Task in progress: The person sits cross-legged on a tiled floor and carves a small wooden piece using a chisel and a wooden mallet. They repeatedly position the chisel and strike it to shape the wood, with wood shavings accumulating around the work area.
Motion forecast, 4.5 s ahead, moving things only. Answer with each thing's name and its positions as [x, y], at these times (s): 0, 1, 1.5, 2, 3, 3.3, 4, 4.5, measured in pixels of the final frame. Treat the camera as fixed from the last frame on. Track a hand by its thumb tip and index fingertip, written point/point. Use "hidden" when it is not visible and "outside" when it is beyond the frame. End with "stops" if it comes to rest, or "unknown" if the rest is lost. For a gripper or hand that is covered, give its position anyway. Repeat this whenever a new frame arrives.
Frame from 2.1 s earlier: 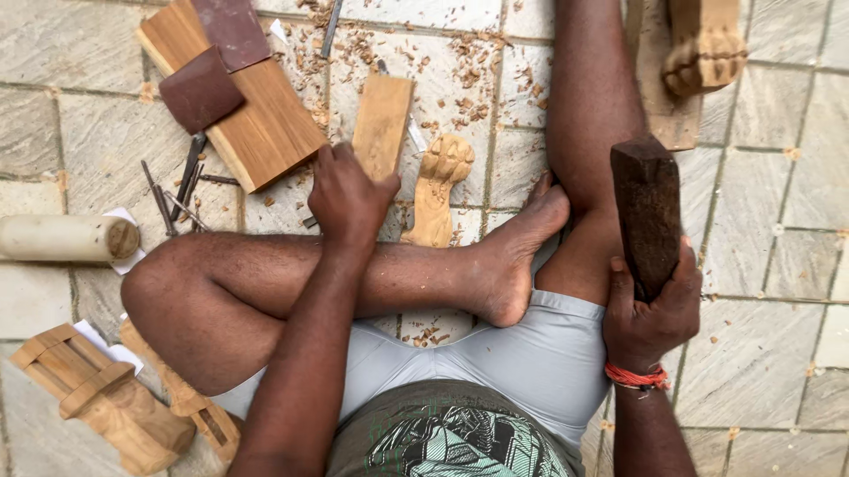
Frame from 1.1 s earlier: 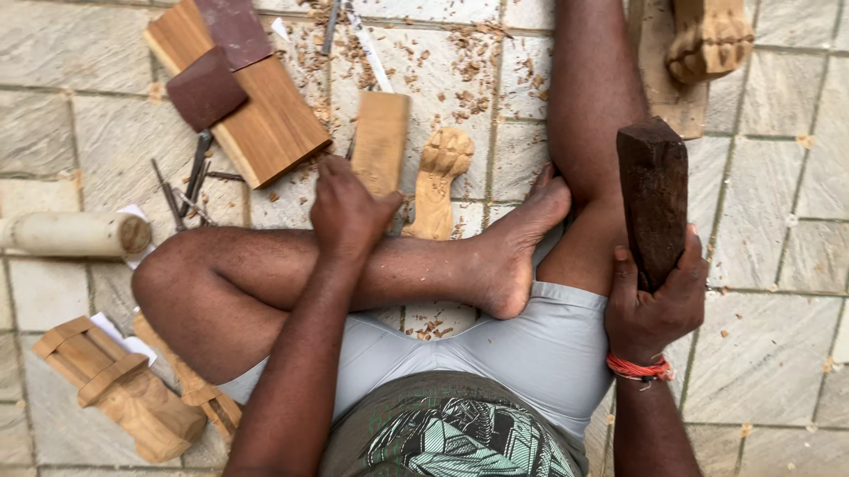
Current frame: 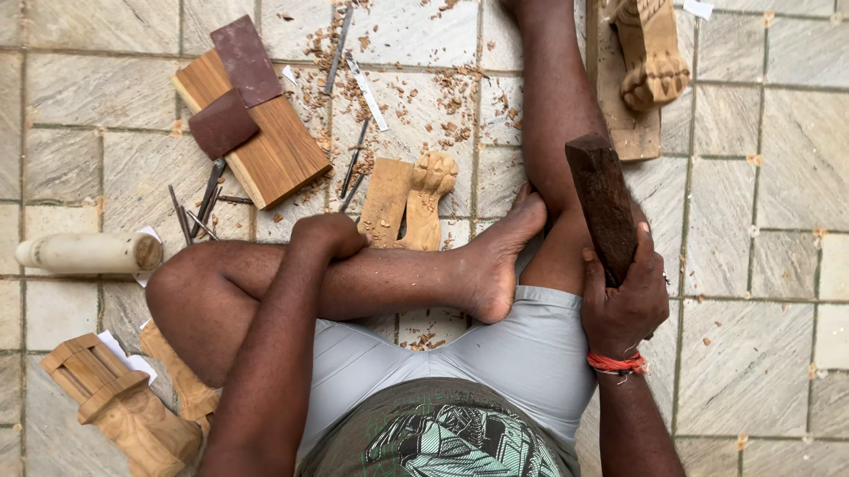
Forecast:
dark wooden mallet: [604, 209] [603, 205] [596, 209] [592, 212] [592, 223] [596, 229] [595, 226] [588, 220]
small pale wooden block: [385, 201] [385, 201] [385, 201] [385, 201] [385, 201] [385, 201] [361, 202] [359, 194]
small carved wooden paw: [427, 199] [427, 199] [427, 199] [427, 199] [427, 199] [437, 191] [459, 187] [439, 205]
thin dark metal chisel: [356, 154] [356, 154] [368, 146] [354, 152] [374, 178] [400, 177] [461, 176] [435, 197]
left hand: [366, 242]/[347, 244] [352, 194]/[331, 202] [354, 174]/[344, 182] [362, 172]/[354, 179] [405, 215]/[374, 192] [438, 222]/[411, 197] [415, 194]/[418, 182] [411, 218]/[397, 204]

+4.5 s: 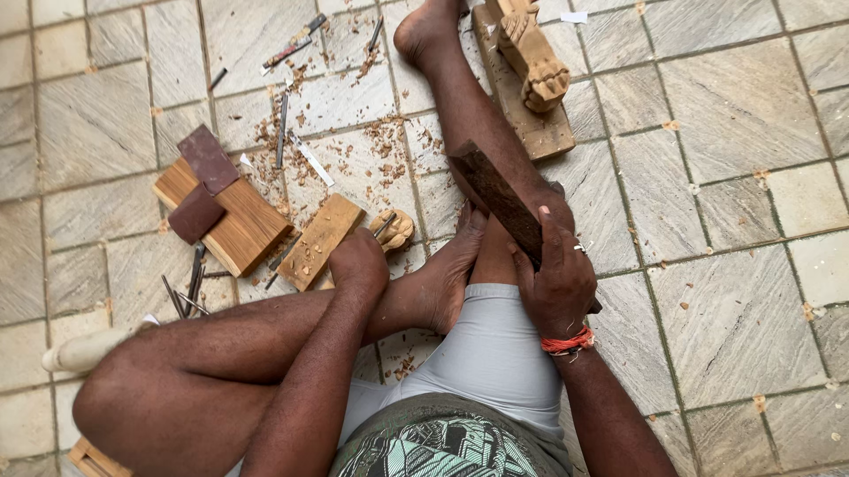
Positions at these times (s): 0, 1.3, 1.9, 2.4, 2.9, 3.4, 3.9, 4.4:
dark wooden mallet: [511, 215] [504, 198] [505, 199] [510, 201] [514, 202] [510, 204] [510, 201] [510, 210]
small pale wooden block: [320, 241] [335, 221] [397, 152] [429, 195] [434, 206] [414, 237] stops
small carved wooden paw: [387, 235] [351, 239] [351, 239] [351, 239] [351, 239] [339, 252] [370, 230] [356, 246]
thin dark metal chisel: [382, 228] [331, 197] [384, 149] [432, 191] [424, 187] [410, 203] [397, 218] [312, 198]
left hand: [375, 253]/[359, 243] [329, 246]/[312, 211] [399, 192]/[369, 168] [438, 223]/[411, 205] [436, 229]/[409, 208] [397, 232]/[382, 208] [391, 251]/[373, 221] [321, 192]/[337, 201]

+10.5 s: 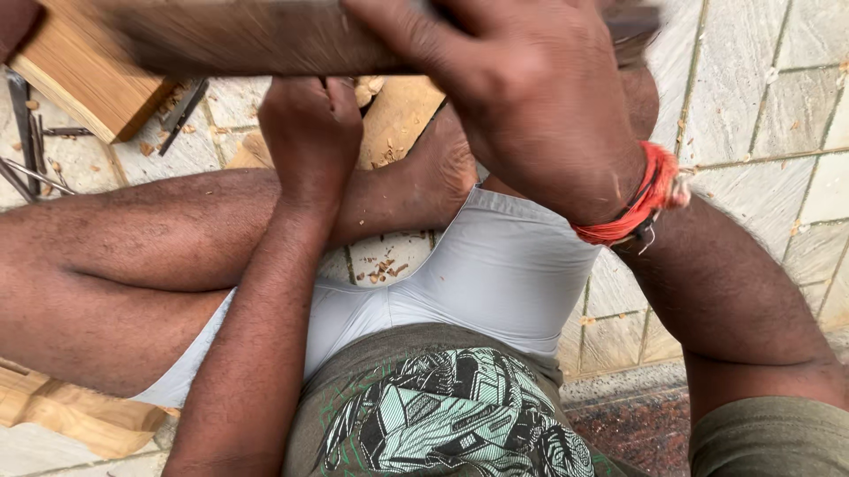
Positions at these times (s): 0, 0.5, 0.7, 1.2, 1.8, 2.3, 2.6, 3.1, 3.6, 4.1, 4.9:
dark wooden mallet: [365, 37] [389, 45] [430, 16] [590, 41] [504, 216] [480, 139] [472, 136] [442, 70] [441, 49] [656, 121] [683, 88]
small carved wooden paw: [363, 93] [363, 93] [363, 93] [325, 51] [284, 82] stops
thin dark metal chisel: [280, 58] [259, 69] [250, 74] [305, 100] [362, 127] [364, 119] [358, 121] [324, 75] [283, 20] outside outside
left hand: [332, 77]/[332, 99] [338, 83]/[334, 94] [300, 59]/[301, 59] [329, 61]/[332, 50] [356, 118]/[365, 84] [350, 100]/[357, 71] [339, 82]/[357, 72] [339, 67]/[342, 58] [327, 36]/[333, 23] outside outside
right hand: [459, 69]/[383, 7] [470, 63]/[391, 9] [504, 86]/outside [567, 141]/[602, 52] [519, 170]/[506, 156] [492, 116]/[474, 96] [485, 113]/[469, 85] [457, 100]/[466, 24] [471, 90]/[482, 8] [595, 180]/[620, 154] [607, 144]/[632, 131]

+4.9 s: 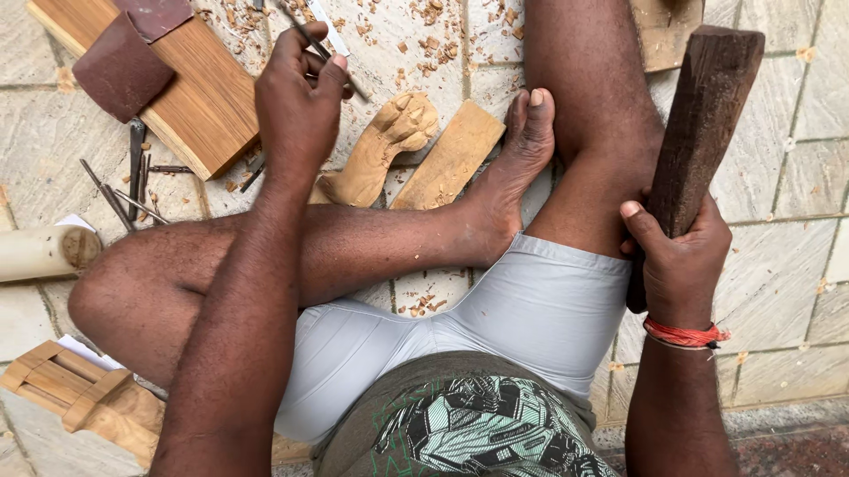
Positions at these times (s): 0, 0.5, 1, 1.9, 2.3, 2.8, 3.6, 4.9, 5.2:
dark wooden mallet: [692, 159] [697, 163] [687, 163] [695, 153] [684, 156] [678, 163] [691, 157] [456, 72] [432, 65]
thin dark metal chisel: [324, 53] [348, 87] stops
narrow tapered metal chisel: hidden hidden [310, 111] [320, 116] [344, 116] [344, 116] [344, 116] hidden hidden
flat steel chisel: hidden outside outside outside outside outside [329, 2] [352, 95] hidden
left hand: [338, 64]/[325, 43] [326, 97]/[317, 93] [288, 140]/[278, 138] [318, 146]/[307, 145] [323, 117]/[320, 119] [299, 132]/[290, 136] [341, 22]/[317, 10] [386, 98]/[372, 98] [386, 103]/[374, 111]
right hand: [628, 203]/[650, 193] [634, 203]/[649, 202] [631, 202]/[646, 201] [631, 200]/[649, 191] [627, 201]/[645, 194] [623, 204]/[641, 199] [629, 204]/[653, 193] [466, 154]/[505, 65] [406, 107]/[380, 27]

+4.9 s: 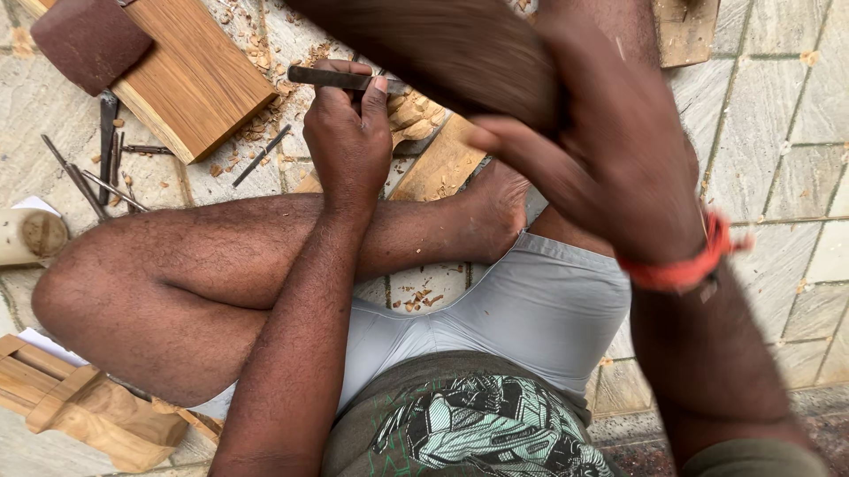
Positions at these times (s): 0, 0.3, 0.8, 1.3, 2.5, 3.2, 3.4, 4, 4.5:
dark wooden mallet: [471, 60] [447, 51] [390, 63] [446, 69] [415, 57] [504, 42] [623, 89] [751, 139] [750, 138]
flat steel chisel: [345, 81] hidden hidden hidden hidden [319, 67] [314, 64] [316, 81] [332, 85]
left hand: [376, 82]/[360, 82] [376, 88]/[361, 96] [383, 97]/[376, 104] [382, 95]/[378, 101] [391, 91]/[379, 93] [363, 67]/[357, 75] [354, 66]/[349, 63] [358, 77]/[351, 70] [375, 78]/[368, 77]
right hand: [478, 154]/[526, 54] [412, 99]/[389, 2] [410, 126]/[351, 18] [414, 98]/[360, 35] [433, 107]/[376, 16] [500, 93]/[520, 15] [602, 123]/[637, 40] [704, 185]/[705, 186] [705, 181]/[706, 181]

